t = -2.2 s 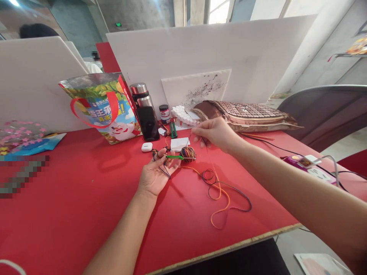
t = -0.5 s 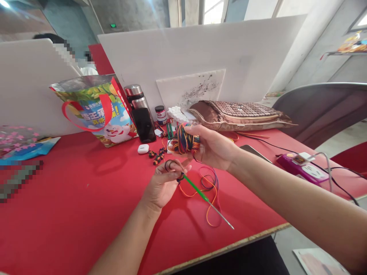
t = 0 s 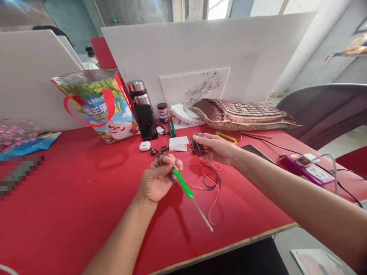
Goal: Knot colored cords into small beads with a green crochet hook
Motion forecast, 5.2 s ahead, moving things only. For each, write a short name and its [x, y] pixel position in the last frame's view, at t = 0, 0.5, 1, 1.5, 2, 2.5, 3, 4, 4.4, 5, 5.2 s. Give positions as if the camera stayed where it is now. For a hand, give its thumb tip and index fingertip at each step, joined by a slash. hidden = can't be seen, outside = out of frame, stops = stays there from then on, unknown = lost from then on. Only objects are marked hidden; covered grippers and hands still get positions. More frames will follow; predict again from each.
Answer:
green crochet hook: [186, 189] [158, 156] [118, 143] [102, 141] [144, 148] [197, 191] [154, 158] [153, 158] [182, 168] [203, 178] [205, 175]
multicolored ball of cord: [199, 145] [215, 150] [229, 147] [262, 134] [244, 132] [202, 143] [232, 142] [215, 136] [193, 128] [196, 129] [196, 129]
partly knotted cord bead: [173, 173] [151, 159] [119, 152] [106, 154] [143, 153] [182, 174] [149, 157] [148, 158] [169, 162] [184, 166] [186, 162]
left hand: [174, 166]/[166, 162] [154, 151]/[146, 149] [120, 145]/[109, 145] [107, 149]/[93, 149] [140, 147]/[133, 146] [183, 170]/[177, 164] [150, 152]/[141, 147] [149, 149]/[139, 147] [171, 159]/[164, 152] [187, 161]/[182, 148] [188, 162]/[182, 147]
right hand: [189, 138]/[193, 141] [210, 144]/[208, 144] [225, 138]/[225, 139] [260, 121]/[257, 129] [239, 119]/[239, 121] [194, 132]/[192, 138] [226, 134]/[226, 136] [207, 133]/[211, 132] [192, 135]/[189, 123] [192, 175]/[183, 167] [194, 171]/[185, 166]

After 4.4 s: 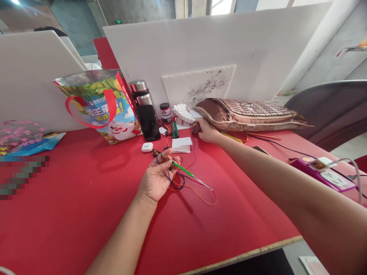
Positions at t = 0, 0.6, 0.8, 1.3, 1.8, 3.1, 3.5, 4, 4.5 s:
green crochet hook: [186, 171] [208, 183] [210, 180] [210, 179] [210, 182] [215, 170] [214, 174] [211, 174] [208, 175]
partly knotted cord bead: [171, 164] [188, 170] [190, 166] [189, 166] [190, 167] [193, 165] [192, 169] stops
left hand: [174, 161]/[167, 154] [191, 164]/[185, 151] [192, 166]/[186, 150] [185, 158]/[184, 154] [195, 165]/[187, 151] [196, 164]/[187, 149] [199, 168]/[187, 151] [198, 165]/[180, 145] [200, 168]/[182, 147]
right hand: [195, 136]/[192, 124] [196, 179]/[187, 171] [199, 175]/[189, 170] [199, 173]/[191, 168] [198, 175]/[191, 169] [203, 167]/[198, 164] [202, 172]/[196, 169] [197, 170]/[194, 168] [196, 171]/[192, 171]

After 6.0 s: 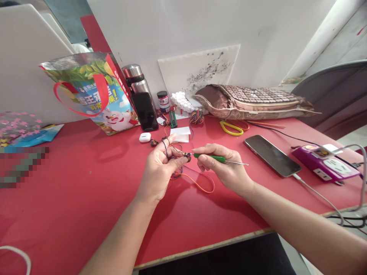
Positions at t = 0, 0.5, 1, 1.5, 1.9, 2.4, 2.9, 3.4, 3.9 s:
green crochet hook: [211, 158] [215, 155] [220, 153] [222, 154] [219, 154] [215, 159] [220, 168] [218, 169] [215, 170]
left hand: [194, 157]/[178, 134] [189, 155]/[176, 133] [190, 157]/[185, 145] [190, 157]/[187, 146] [190, 156]/[181, 134] [190, 154]/[165, 122] [197, 157]/[174, 122] [195, 157]/[172, 124] [194, 156]/[168, 126]
right hand: [199, 158]/[193, 154] [202, 155]/[197, 152] [207, 155]/[201, 153] [206, 155]/[203, 157] [206, 154]/[200, 154] [202, 158]/[195, 156] [198, 163]/[189, 159] [201, 164]/[194, 163] [198, 165]/[194, 162]

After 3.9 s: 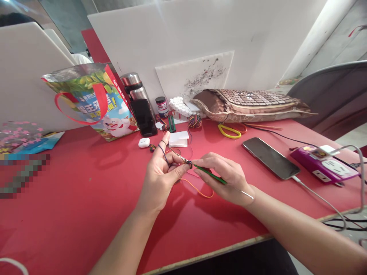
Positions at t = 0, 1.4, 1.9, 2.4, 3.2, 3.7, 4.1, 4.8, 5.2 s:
green crochet hook: [212, 175] [212, 174] [216, 170] [226, 164] [214, 156] [211, 158] [212, 159] [212, 165] [212, 166]
partly knotted cord bead: [189, 163] [191, 164] [188, 166] [186, 171] [189, 162] [186, 160] [188, 160] [187, 161] [190, 165]
left hand: [192, 162]/[166, 132] [196, 164]/[175, 135] [194, 168]/[175, 135] [191, 170]/[180, 136] [194, 163]/[182, 140] [190, 159]/[175, 138] [196, 161]/[176, 138] [190, 159]/[175, 140] [193, 161]/[180, 141]
right hand: [196, 171]/[192, 168] [197, 171]/[191, 167] [199, 170]/[196, 170] [208, 165]/[207, 169] [205, 152]/[206, 161] [201, 154]/[201, 159] [199, 158]/[196, 159] [194, 163]/[189, 162] [196, 162]/[195, 165]

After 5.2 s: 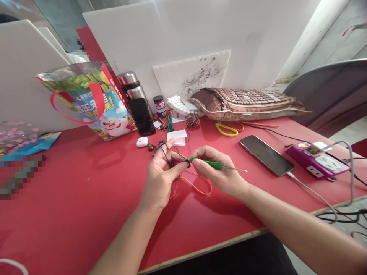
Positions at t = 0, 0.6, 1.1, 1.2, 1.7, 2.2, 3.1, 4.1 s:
left hand: [190, 159]/[177, 139] [192, 159]/[180, 139] [196, 159]/[177, 137] [195, 159]/[175, 137] [189, 158]/[172, 137] [189, 159]/[173, 135] [183, 157]/[170, 137] [182, 156]/[171, 138]
right hand: [193, 159]/[193, 162] [196, 154]/[197, 159] [195, 160]/[194, 159] [195, 161]/[193, 159] [197, 158]/[193, 160] [202, 157]/[196, 161] [198, 156]/[186, 155] [195, 156]/[190, 158]

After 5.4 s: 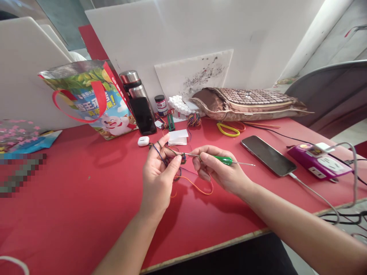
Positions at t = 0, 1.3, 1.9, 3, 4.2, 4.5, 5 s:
green crochet hook: [218, 160] [220, 161] [222, 161] [223, 160] [224, 155] [221, 157] [226, 170]
partly knotted cord bead: [183, 158] [188, 161] [185, 160] [184, 160] [192, 162] [191, 161] [189, 162]
left hand: [181, 154]/[171, 137] [186, 156]/[174, 138] [183, 156]/[172, 138] [182, 155]/[172, 136] [193, 159]/[185, 140] [192, 159]/[182, 141] [192, 158]/[176, 138]
right hand: [199, 153]/[192, 157] [199, 157]/[193, 158] [202, 157]/[192, 157] [201, 157]/[192, 160] [205, 154]/[198, 158] [205, 154]/[197, 156] [204, 160]/[189, 159]

